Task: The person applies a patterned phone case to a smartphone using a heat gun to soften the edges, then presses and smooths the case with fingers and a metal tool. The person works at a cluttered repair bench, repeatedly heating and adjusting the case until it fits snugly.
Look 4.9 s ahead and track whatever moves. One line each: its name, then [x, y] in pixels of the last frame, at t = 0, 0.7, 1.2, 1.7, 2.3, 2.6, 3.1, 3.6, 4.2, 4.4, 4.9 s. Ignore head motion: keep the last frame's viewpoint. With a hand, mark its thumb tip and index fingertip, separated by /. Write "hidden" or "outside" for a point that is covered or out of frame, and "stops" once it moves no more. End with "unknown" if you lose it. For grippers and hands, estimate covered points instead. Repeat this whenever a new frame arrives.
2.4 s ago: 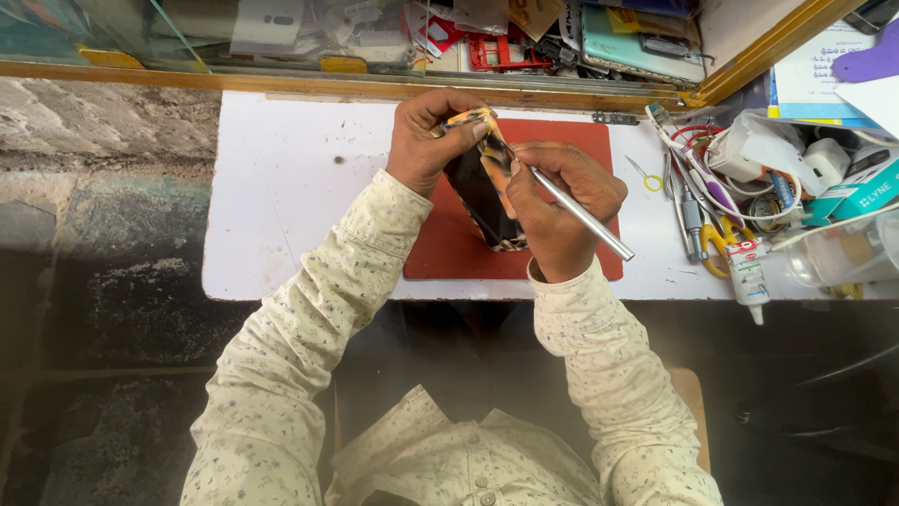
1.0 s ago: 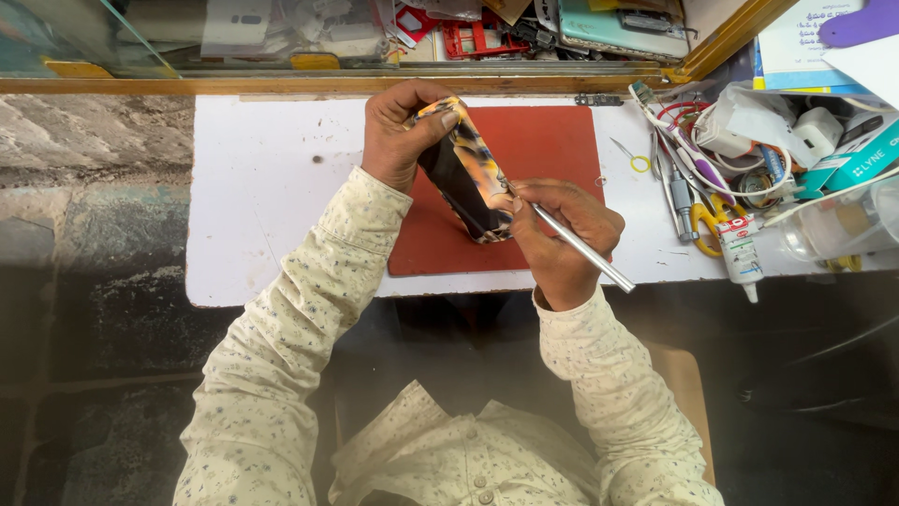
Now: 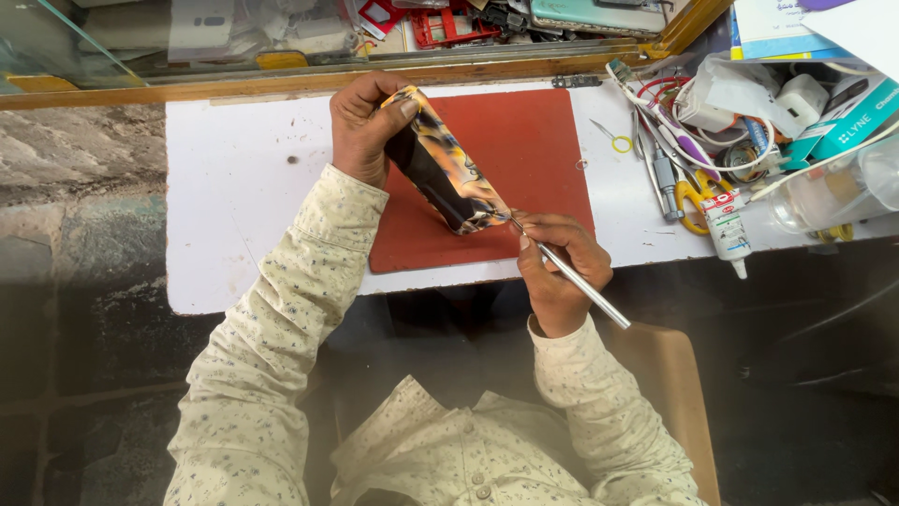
smartphone with orange patterned skin: [444, 163] [415, 196] [398, 194] [399, 197] [454, 188] [459, 188] [460, 187] [461, 187] [458, 180] stops
silver craft knife: [573, 275] [556, 252] [557, 254] [560, 257] [606, 243] [596, 243] [597, 247] [596, 252] [600, 244] [605, 248] [608, 243]
left hand: [410, 106]/[410, 95] [368, 175]/[373, 161] [473, 228]/[468, 209] [471, 223]/[470, 207] [489, 190]/[496, 163] [485, 189]/[492, 162] [482, 191]/[487, 162] [478, 189]/[483, 159] [469, 175]/[472, 145] [468, 175]/[471, 145] [453, 164]/[455, 138]
right hand: [523, 236]/[528, 231] [497, 223]/[499, 215] [501, 225]/[500, 219] [500, 226]/[501, 220] [517, 200]/[521, 198] [515, 199]/[516, 191] [515, 202]/[517, 195] [521, 207]/[522, 199] [524, 203]/[524, 192] [530, 206]/[533, 200] [533, 206]/[535, 200]

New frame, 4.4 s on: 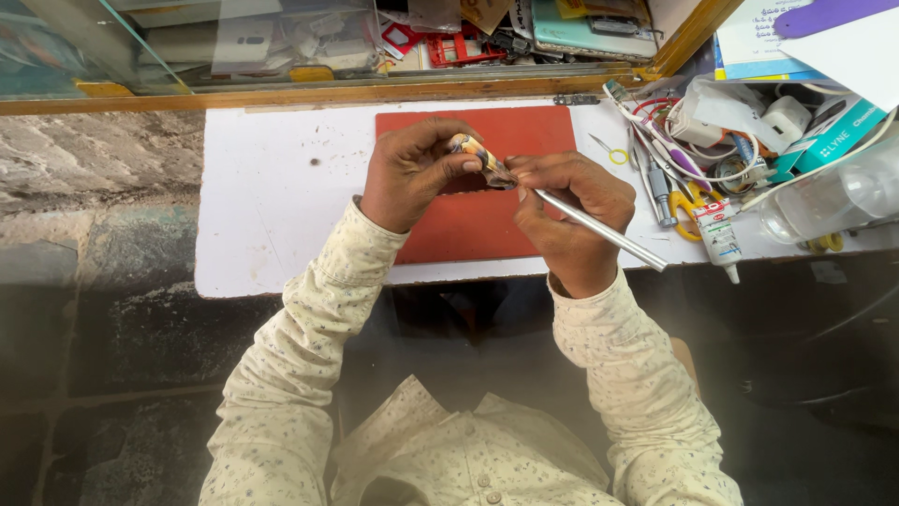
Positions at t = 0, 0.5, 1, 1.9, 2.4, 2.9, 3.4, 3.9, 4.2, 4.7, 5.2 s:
smartphone with orange patterned skin: [465, 166] [460, 163] [448, 161] [449, 174] [444, 175] [433, 167] stops
silver craft knife: [591, 222] [595, 219] [588, 216] [571, 185] [531, 171] [516, 175] [508, 176] [513, 189] [520, 194] [528, 204] [542, 216]
left hand: [473, 162]/[476, 137] [460, 152]/[462, 130] [442, 144]/[443, 122] [473, 156]/[466, 128] [433, 132]/[433, 115] [422, 132]/[424, 115] [414, 130]/[416, 114] [410, 130]/[412, 115] [412, 131]/[414, 116] [408, 128]/[412, 113] [402, 126]/[408, 112]
right hand: [526, 187]/[528, 179] [530, 188]/[530, 179] [524, 179]/[526, 174] [499, 153]/[500, 146] [461, 141]/[463, 129] [450, 141]/[450, 131] [441, 142]/[442, 135] [454, 157]/[454, 150] [460, 163]/[462, 156] [475, 176]/[474, 167] [484, 186]/[486, 181]

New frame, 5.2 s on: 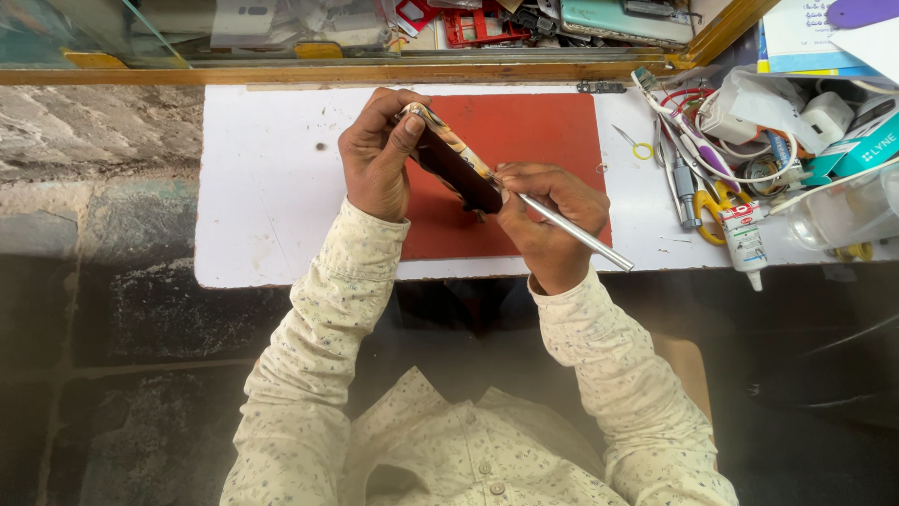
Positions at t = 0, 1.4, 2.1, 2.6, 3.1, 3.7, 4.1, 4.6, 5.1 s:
smartphone with orange patterned skin: [451, 160] [443, 158] [434, 181] [434, 178] [481, 187] [476, 177] [475, 173] [477, 166] [479, 164]
silver craft knife: [567, 225] [589, 244] [570, 226] [589, 230] [638, 244] [607, 229] [598, 222] [603, 220] [613, 226]
left hand: [418, 119]/[425, 103] [383, 109]/[393, 104] [439, 170]/[415, 133] [499, 191]/[494, 177] [526, 192]/[521, 175] [500, 172]/[498, 152] [485, 159]/[483, 141] [478, 151]/[482, 138] [474, 145]/[479, 132]
right hand: [505, 188]/[509, 185] [538, 210]/[543, 208] [515, 197]/[519, 195] [524, 197]/[529, 191] [556, 199]/[561, 196] [529, 184]/[532, 178] [520, 183]/[523, 171] [526, 185]/[529, 171] [538, 184]/[540, 178]

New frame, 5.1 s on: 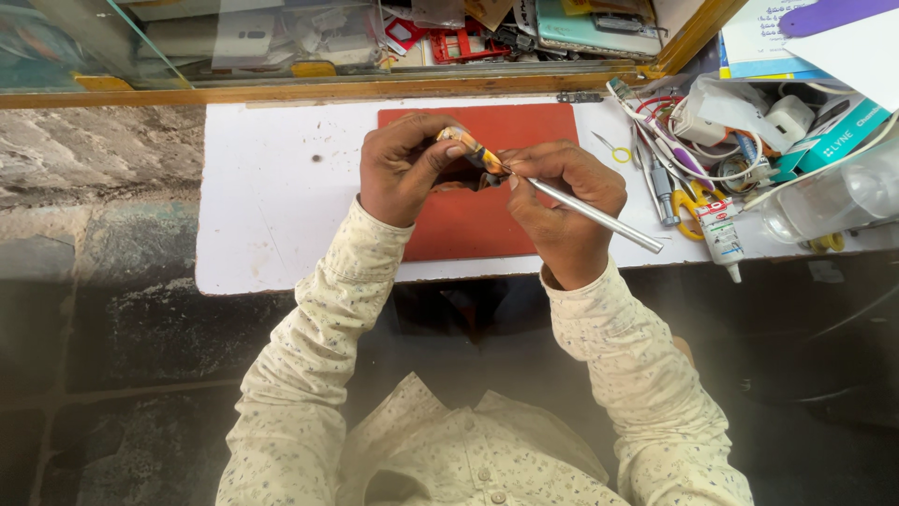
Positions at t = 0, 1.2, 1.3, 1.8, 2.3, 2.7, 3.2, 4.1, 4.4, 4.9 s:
smartphone with orange patterned skin: [464, 160] [423, 145] [421, 145] [471, 163] [467, 159] [458, 152] [457, 148] [431, 142] [432, 144] [446, 151]
silver craft knife: [587, 209] [556, 191] [552, 192] [590, 184] [564, 162] [548, 167] [557, 191] [520, 174] [537, 194] [603, 199]
left hand: [458, 143]/[463, 132] [401, 116]/[408, 104] [395, 113]/[402, 101] [422, 121]/[438, 107] [466, 122]/[456, 105] [453, 116]/[443, 103] [448, 116]/[439, 104] [400, 92]/[398, 82] [397, 92]/[395, 85] [403, 107]/[397, 94]
right hand: [518, 175]/[519, 168] [495, 157]/[499, 156] [488, 156]/[493, 155] [514, 146]/[522, 139] [495, 131]/[501, 121] [489, 139]/[493, 129] [499, 163]/[504, 157] [464, 148]/[467, 137] [485, 166]/[486, 158] [565, 173]/[560, 166]

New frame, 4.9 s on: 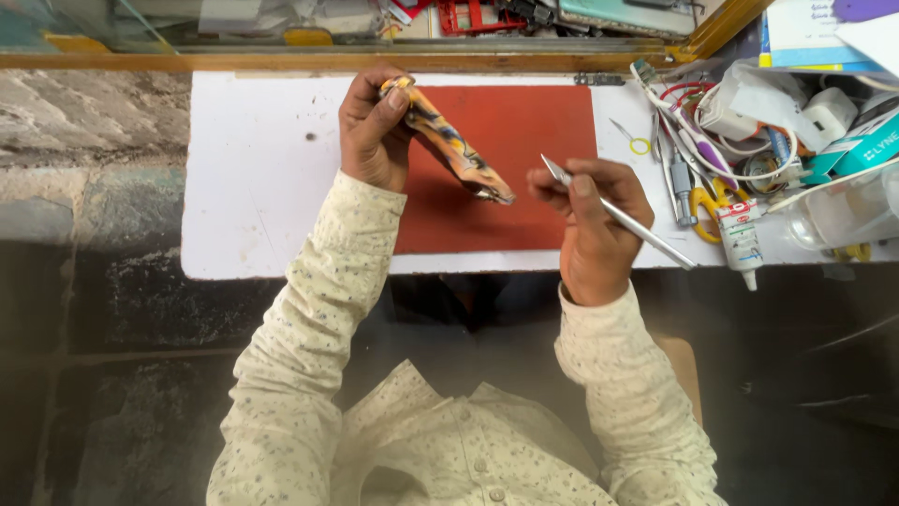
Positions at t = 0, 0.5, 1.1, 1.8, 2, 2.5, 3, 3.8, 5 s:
smartphone with orange patterned skin: [447, 143] [448, 143] [437, 146] [450, 156] [468, 167] [499, 146] [492, 170] [491, 170] [492, 126]
silver craft knife: [618, 214] [590, 124] [613, 129] stops
left hand: [399, 92]/[394, 77] [410, 89]/[405, 70] [424, 97]/[405, 74] [443, 114]/[424, 87] [467, 138]/[454, 80] [497, 144]/[492, 107] [485, 179]/[491, 143] [482, 179]/[474, 143] [439, 214]/[427, 181]
right hand: [577, 178]/[572, 170] [568, 139]/[610, 160] [459, 187]/[463, 131] [464, 187]/[468, 134] [479, 190]/[471, 117] [539, 147]/[517, 113] [513, 156]/[519, 143] [513, 209]/[515, 204] [514, 129]/[516, 116]

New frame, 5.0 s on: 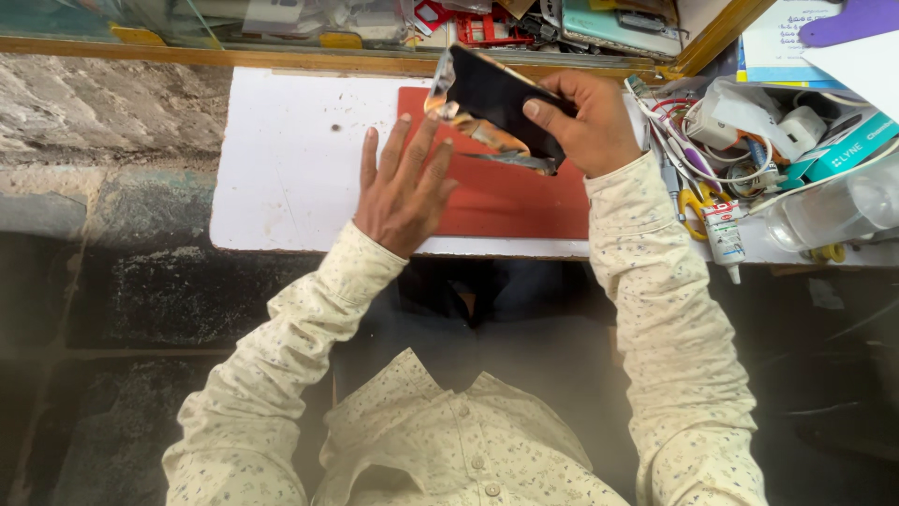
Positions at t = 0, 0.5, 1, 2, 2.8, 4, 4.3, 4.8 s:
smartphone with orange patterned skin: [506, 108] [497, 140] [513, 164] [513, 131] [523, 132] [487, 103] [477, 105] [477, 104]
left hand: [455, 183]/[447, 151] [521, 190]/[526, 178] [557, 202]/[564, 139] [518, 139]/[493, 139] [452, 157]/[450, 138] [458, 149]/[457, 128] [453, 135]/[451, 126] [448, 143]/[450, 128]
right hand: [524, 110]/[526, 101] [509, 132]/[510, 121] [523, 144]/[522, 136] [496, 64]/[521, 83] [535, 50]/[550, 73] [487, 7]/[507, 37] [475, 9]/[498, 36] [467, 9]/[493, 32]

